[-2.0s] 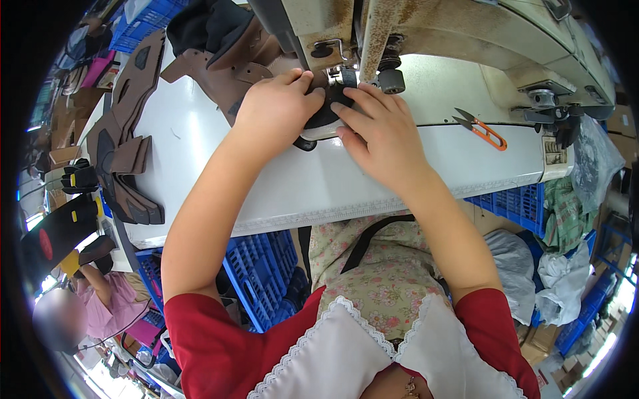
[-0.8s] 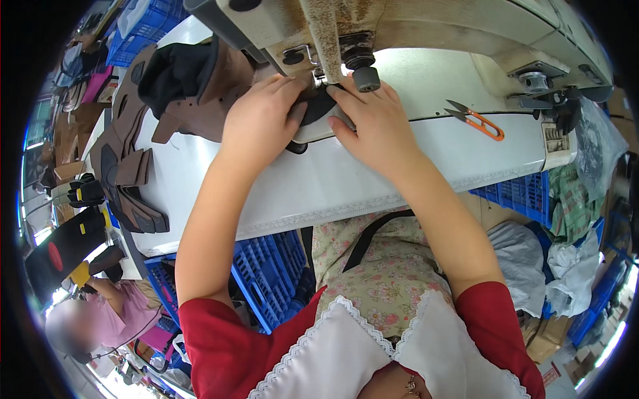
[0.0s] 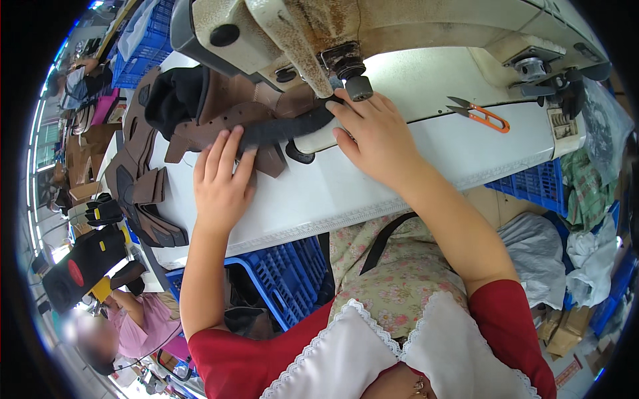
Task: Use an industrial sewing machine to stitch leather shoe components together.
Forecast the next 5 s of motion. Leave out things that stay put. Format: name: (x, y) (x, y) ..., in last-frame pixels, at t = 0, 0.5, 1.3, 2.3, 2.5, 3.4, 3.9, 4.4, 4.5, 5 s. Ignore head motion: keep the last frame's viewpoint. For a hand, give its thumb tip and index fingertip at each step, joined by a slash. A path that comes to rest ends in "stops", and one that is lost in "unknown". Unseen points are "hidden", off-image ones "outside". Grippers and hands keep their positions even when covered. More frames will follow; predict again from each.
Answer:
brown leather boot upper with black lining: (222, 115) (218, 114) (216, 127) (216, 133) (217, 131) (221, 135) (224, 139) (228, 144) (230, 146) (239, 150)
black fabric strip: (288, 128) (290, 128) (294, 123) (290, 128) (297, 129) (299, 130) (304, 129) (311, 131) (313, 131) (320, 129)
left hand: (241, 176)/(251, 148) (252, 151)/(278, 130) (274, 163)/(291, 138) (277, 164)/(289, 143) (278, 161)/(290, 140) (285, 167)/(295, 144) (301, 171)/(305, 148) (309, 172)/(312, 150) (312, 172)/(314, 150) (326, 166)/(321, 151)
right hand: (340, 130)/(336, 108) (342, 130)/(336, 107) (342, 129)/(335, 105) (326, 136)/(318, 116) (328, 134)/(320, 115) (327, 136)/(322, 116) (329, 135)/(325, 114) (335, 131)/(324, 113) stops

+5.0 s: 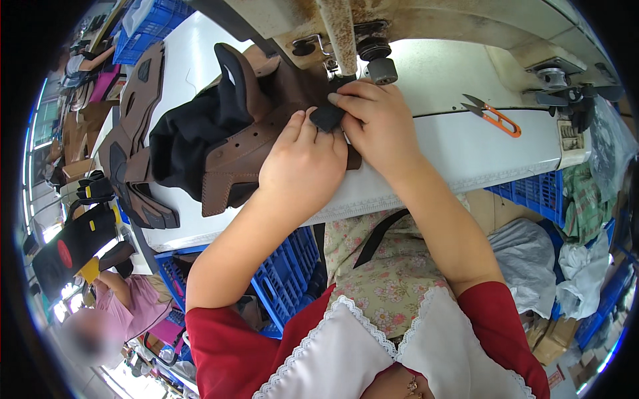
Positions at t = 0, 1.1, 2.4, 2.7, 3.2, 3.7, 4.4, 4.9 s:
brown leather boot upper with black lining: (240, 130) (255, 138) (274, 159) (277, 161) (287, 157) (289, 152) (294, 153) (302, 149)
black fabric strip: (327, 114) (331, 120) (336, 122) (336, 120) (347, 109) (348, 105) (351, 104) (353, 95)
left hand: (330, 153)/(327, 136) (213, 68)/(207, 45) (307, 97)/(283, 80) (308, 98)/(285, 82) (310, 94)/(287, 79) (314, 93)/(289, 69) (326, 97)/(300, 72) (307, 79)/(289, 64)
right hand: (347, 114)/(336, 100) (348, 117)/(334, 105) (350, 125)/(339, 110) (353, 121)/(340, 107) (368, 101)/(341, 89) (364, 109)/(348, 104) (369, 114)/(353, 107) (370, 96)/(351, 89)

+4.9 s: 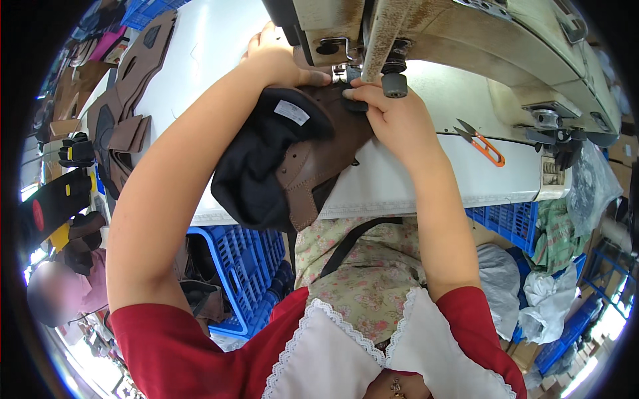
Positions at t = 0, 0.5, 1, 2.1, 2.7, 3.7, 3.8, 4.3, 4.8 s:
brown leather boot upper with black lining: (292, 145) (285, 136) (266, 130) (265, 125) (260, 121) stops
black fabric strip: (353, 101) (355, 97) (349, 91) (349, 87) (348, 96) (347, 100) (347, 100) (349, 102) (351, 104)
left hand: (310, 77)/(295, 60) (294, 55)/(284, 41) (346, 157)/(342, 112) (339, 144)/(341, 104) (332, 154)/(339, 118) (322, 155)/(336, 121) (322, 155)/(336, 120) (322, 159)/(347, 123) (324, 160)/(347, 125)
right hand: (370, 105)/(353, 95) (371, 97)/(350, 84) (362, 93)/(350, 85) (358, 91)/(354, 82) (370, 103)/(356, 93) (363, 116)/(355, 98) (365, 114)/(355, 98) (370, 111)/(352, 102) (369, 121)/(352, 106)

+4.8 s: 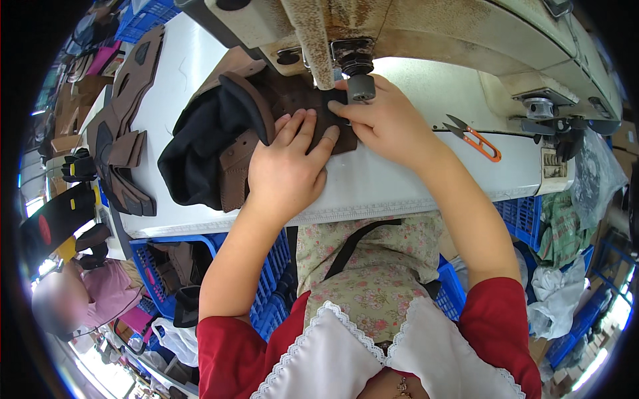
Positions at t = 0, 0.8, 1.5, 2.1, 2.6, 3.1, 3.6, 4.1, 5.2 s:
brown leather boot upper with black lining: (245, 128) (244, 124) (246, 120) (249, 131) (253, 133) (249, 150) (258, 149) (260, 150) (262, 145)
left hand: (312, 165)/(333, 129) (315, 161)/(337, 125) (317, 156)/(336, 120) (295, 202)/(317, 168) (251, 38)/(262, 32) (272, 41)/(280, 38) (284, 47)/(290, 45) (287, 48)/(291, 47) (303, 52)/(302, 54)
right hand: (355, 123)/(337, 109) (360, 118)/(342, 105) (358, 110)/(336, 96) (340, 114)/(339, 103) (340, 114)/(339, 105) unknown

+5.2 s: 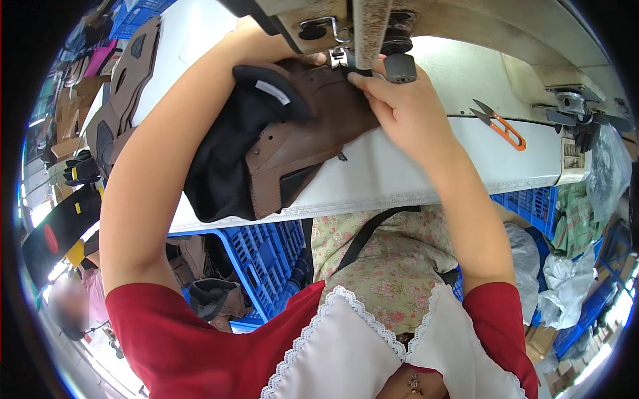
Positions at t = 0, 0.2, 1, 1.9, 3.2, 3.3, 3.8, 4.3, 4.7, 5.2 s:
brown leather boot upper with black lining: (275, 132) (274, 128) (270, 114) (259, 110) (259, 113) (258, 113) (251, 104) (246, 89) (242, 73) (250, 72)
left hand: (315, 31)/(314, 33) (300, 28)/(295, 30) (291, 22)/(284, 26) (344, 137)/(359, 96) (355, 119)/(349, 96) (356, 119)/(345, 98) (356, 112)/(343, 97) (349, 102)/(334, 89) (340, 94)/(322, 86) (357, 102)/(340, 80)
right hand: (372, 97)/(362, 86) (373, 84)/(355, 72) (368, 84)/(363, 70) (375, 78)/(357, 69) (380, 79)/(358, 71) (381, 80)/(357, 72) (384, 76)/(358, 64) (381, 73)/(350, 61) (386, 75)/(351, 61) (391, 62)/(359, 59)

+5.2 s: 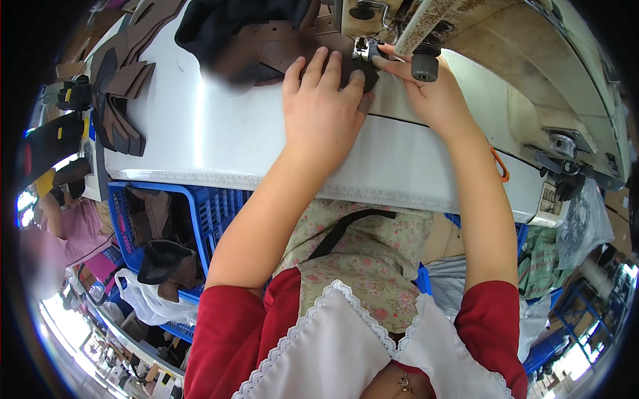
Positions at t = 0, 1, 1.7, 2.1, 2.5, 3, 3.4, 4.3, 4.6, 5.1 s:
brown leather boot upper with black lining: (275, 38) (285, 23) (296, 14) (301, 10) (303, 6) (301, 5) (292, 2) outside outside outside
left hand: (365, 96)/(356, 71) (349, 83)/(352, 65) (342, 74)/(350, 58) (341, 69)/(353, 53) (342, 67)/(354, 52) (341, 66)/(352, 53) (339, 67)/(350, 53) stops
right hand: (406, 70)/(379, 59) (400, 83)/(375, 61) (400, 78)/(377, 59) (401, 76)/(379, 56) (400, 78)/(379, 55) (397, 77)/(377, 53) (399, 75)/(373, 49) (389, 74)/(389, 70) (389, 75)/(387, 67) (413, 118)/(403, 101)

